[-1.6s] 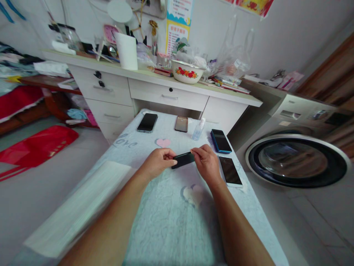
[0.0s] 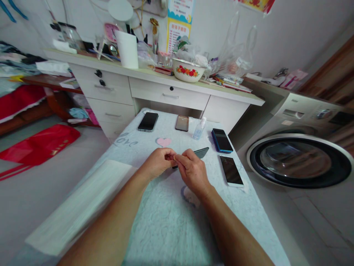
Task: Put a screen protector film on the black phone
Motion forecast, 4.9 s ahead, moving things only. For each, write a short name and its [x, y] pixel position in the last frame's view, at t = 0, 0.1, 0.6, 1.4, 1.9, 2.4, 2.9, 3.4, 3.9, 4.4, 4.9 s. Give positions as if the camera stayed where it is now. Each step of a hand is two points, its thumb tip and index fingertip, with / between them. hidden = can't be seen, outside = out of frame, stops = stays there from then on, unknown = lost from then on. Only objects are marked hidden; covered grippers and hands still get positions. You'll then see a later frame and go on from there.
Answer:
left hand: [179, 163]/[178, 161] [179, 163]/[178, 162] [178, 162]/[179, 160] [177, 161]/[177, 159] [177, 161]/[178, 159] [180, 164]/[178, 161] [179, 163]/[179, 160] [179, 164]/[178, 161] [179, 164]/[178, 160] [180, 163]/[179, 160] [175, 157]/[174, 155]
right hand: [178, 160]/[173, 160] [179, 160]/[174, 160] [194, 153]/[189, 151] [208, 147]/[205, 147] [194, 153]/[189, 152] [180, 160]/[175, 160] [184, 158]/[179, 158] [180, 160]/[174, 158] [184, 159]/[179, 159] [183, 159]/[178, 157] [198, 151]/[194, 149]

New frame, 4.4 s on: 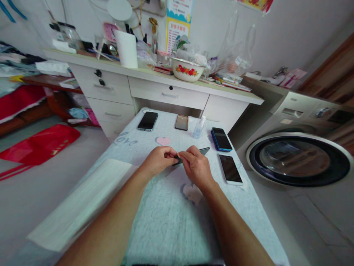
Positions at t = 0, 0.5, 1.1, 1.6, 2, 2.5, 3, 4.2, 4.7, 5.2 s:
left hand: [179, 161]/[178, 159] [174, 155]/[174, 154] [174, 156]/[174, 154] [178, 160]/[177, 156] [176, 160]/[177, 157] [176, 157]/[176, 155] [174, 156]/[173, 154] [175, 157]/[174, 155] [176, 159]/[175, 157] [175, 160]/[175, 158]
right hand: [182, 157]/[177, 156] [197, 149]/[193, 148] [195, 150]/[191, 150] [180, 156]/[176, 157] [176, 158]/[172, 157] [187, 153]/[183, 152] [200, 148]/[197, 146] [196, 149]/[191, 150] [182, 155]/[178, 155] [174, 159]/[169, 155]

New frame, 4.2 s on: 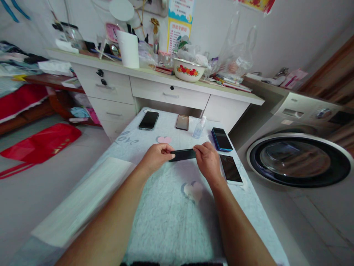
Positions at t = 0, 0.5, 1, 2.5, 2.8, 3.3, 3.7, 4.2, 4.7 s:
right hand: [196, 149]/[192, 149] [183, 154]/[178, 154] [175, 158]/[170, 155] [193, 150]/[189, 150] [200, 148]/[196, 148] [207, 145]/[204, 145] [208, 145]/[205, 145] [208, 147]/[205, 147] [207, 149]/[205, 152]

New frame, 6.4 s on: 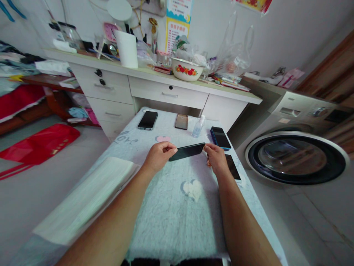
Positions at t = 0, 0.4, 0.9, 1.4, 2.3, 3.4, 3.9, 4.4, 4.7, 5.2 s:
right hand: [204, 146]/[202, 147] [204, 146]/[201, 146] [204, 149]/[202, 151] [203, 151]/[204, 155] [204, 149]/[201, 151] [205, 146]/[202, 146] [204, 153]/[203, 158] [203, 154]/[202, 159] [203, 150]/[201, 151] [204, 147]/[201, 147]

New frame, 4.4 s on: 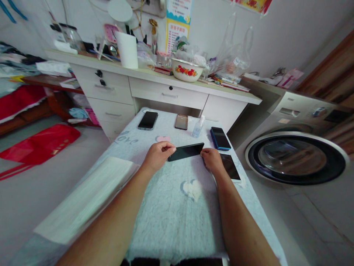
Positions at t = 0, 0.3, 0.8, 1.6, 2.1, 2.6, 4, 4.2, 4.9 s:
right hand: [203, 154]/[202, 159] [203, 150]/[201, 152] [204, 147]/[201, 147] [203, 153]/[202, 158] [205, 146]/[202, 145] [203, 153]/[203, 157] [203, 147]/[201, 148] [203, 149]/[200, 152] [203, 152]/[201, 156]

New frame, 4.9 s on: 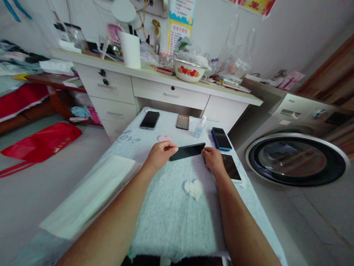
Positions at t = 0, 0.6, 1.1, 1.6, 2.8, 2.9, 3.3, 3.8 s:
right hand: [204, 152]/[202, 156] [203, 151]/[201, 153] [206, 145]/[204, 144] [205, 147]/[203, 147] [204, 150]/[201, 152] unknown

